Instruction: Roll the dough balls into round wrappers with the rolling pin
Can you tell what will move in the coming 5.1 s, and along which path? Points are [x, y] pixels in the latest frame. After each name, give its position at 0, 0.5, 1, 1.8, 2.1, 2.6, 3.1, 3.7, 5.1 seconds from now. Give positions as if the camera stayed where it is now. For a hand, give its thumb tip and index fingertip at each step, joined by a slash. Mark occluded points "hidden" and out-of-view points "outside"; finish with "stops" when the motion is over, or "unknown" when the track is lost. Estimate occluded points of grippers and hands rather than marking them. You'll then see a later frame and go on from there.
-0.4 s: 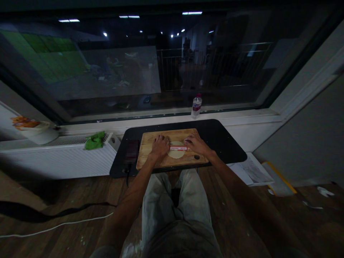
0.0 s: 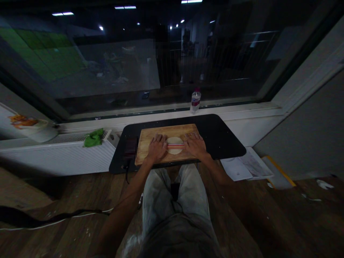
left hand: [165, 142]/[167, 136] [165, 147]/[167, 142] [166, 153]/[166, 144] [165, 135]/[166, 129] [165, 129]/[165, 126] [167, 136]/[165, 131] [165, 143]/[164, 140] [162, 142]/[161, 139] [163, 129]/[161, 131]
right hand: [184, 141]/[184, 135] [185, 146]/[185, 139] [185, 151]/[185, 143] [181, 135]/[183, 127] [182, 125]/[184, 126] [183, 131]/[186, 128] [184, 139]/[185, 134] [185, 141]/[184, 134] [182, 127]/[185, 125]

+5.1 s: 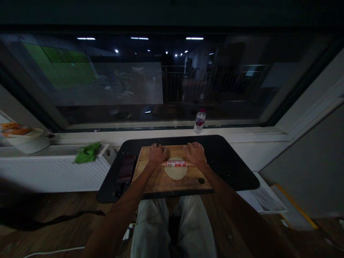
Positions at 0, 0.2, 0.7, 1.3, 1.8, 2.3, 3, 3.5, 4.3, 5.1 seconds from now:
wooden rolling pin with red and white label: [176, 163] [176, 164] [176, 165] [178, 169] [178, 171] [177, 169] [175, 164] [175, 163] [177, 166] [175, 162]
left hand: [164, 148]/[162, 149] [165, 148]/[164, 149] [167, 151]/[164, 151] [168, 161]/[166, 159] [167, 167]/[165, 164] [168, 162]/[165, 159] [168, 152]/[165, 151] [167, 151]/[164, 151] [169, 160]/[167, 159] [168, 151]/[167, 152]
right hand: [186, 147]/[188, 144] [188, 146]/[188, 144] [185, 153]/[187, 147] [185, 160]/[188, 153] [186, 165]/[188, 157] [184, 157]/[188, 152] [182, 148]/[186, 150] [182, 147]/[185, 148] [182, 157]/[185, 152] [181, 151]/[184, 146]

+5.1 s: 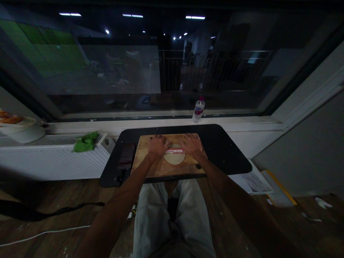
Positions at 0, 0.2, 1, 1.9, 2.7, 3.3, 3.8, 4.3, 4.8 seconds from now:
left hand: [167, 140]/[166, 141] [166, 137]/[165, 138] [168, 142]/[166, 141] [168, 148]/[166, 148] [167, 139]/[164, 138] [167, 142]/[164, 141] [167, 147]/[165, 148] [166, 149]/[165, 148] [167, 143]/[165, 142]
right hand: [180, 139]/[183, 135] [180, 136]/[183, 132] [179, 141]/[183, 136] [181, 148]/[184, 143] [180, 138]/[183, 133] [181, 142]/[183, 136] [182, 146]/[185, 140] [182, 148]/[185, 143] [181, 143]/[183, 138]

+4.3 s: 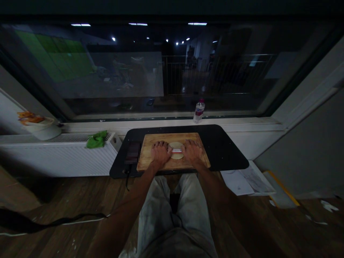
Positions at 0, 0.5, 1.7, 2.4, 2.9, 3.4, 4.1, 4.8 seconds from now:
wooden rolling pin with red and white label: [177, 150] [176, 148] [177, 149] [177, 152] [176, 149] [176, 146] stops
left hand: [169, 146]/[167, 146] [169, 141]/[167, 140] [170, 144]/[168, 144] [169, 148]/[168, 145] [169, 144]/[169, 144] [169, 138]/[167, 136] [168, 133]/[166, 132] [169, 135]/[165, 135]
right hand: [183, 145]/[186, 142] [182, 141]/[185, 136] [182, 143]/[185, 139] [183, 147]/[184, 144] [182, 143]/[184, 138] [181, 135]/[183, 131] stops

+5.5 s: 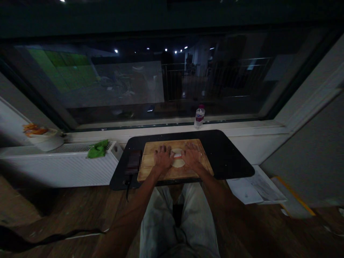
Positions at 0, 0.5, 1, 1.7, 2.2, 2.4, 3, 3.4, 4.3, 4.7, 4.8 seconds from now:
wooden rolling pin with red and white label: [178, 156] [179, 160] [179, 164] [179, 163] [179, 162] [179, 164] [180, 169] [179, 166] [177, 156] stops
left hand: [172, 152]/[171, 147] [172, 160]/[172, 153] [172, 166]/[174, 158] [172, 166]/[173, 158] [171, 162]/[174, 155] [171, 166]/[174, 159] [170, 174]/[174, 166] [171, 167]/[174, 160] [171, 150]/[171, 145] [170, 143]/[169, 139] [170, 142]/[169, 139]
right hand: [183, 150]/[184, 144] [184, 157]/[185, 151] [186, 163]/[186, 155] [186, 163]/[186, 154] [185, 160]/[185, 153] [185, 163]/[185, 156] [187, 171]/[186, 163] [186, 165]/[185, 158] [183, 149]/[183, 143] [181, 144]/[184, 138] [181, 143]/[184, 137]

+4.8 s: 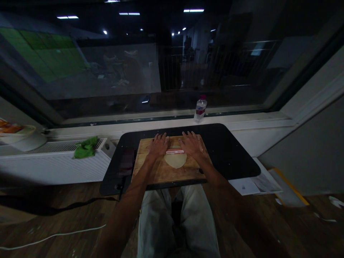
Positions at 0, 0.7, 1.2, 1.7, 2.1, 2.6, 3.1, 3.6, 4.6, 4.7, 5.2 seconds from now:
left hand: [167, 139]/[166, 134] [166, 142]/[164, 137] [166, 149]/[165, 143] [166, 152]/[167, 147] [161, 149]/[163, 142] [159, 138]/[160, 134] [160, 136]/[162, 132] [162, 142]/[162, 135] [164, 150]/[165, 145] [164, 149]/[165, 145] [165, 145]/[165, 144]
right hand: [180, 139]/[183, 132] [182, 142]/[182, 135] [184, 148]/[184, 141] [185, 151]/[185, 144] [190, 146]/[189, 141] [188, 136]/[188, 133] [186, 132]/[188, 131] [188, 139]/[188, 135] [191, 149]/[190, 142] [191, 148]/[190, 141] [190, 145]/[189, 137]

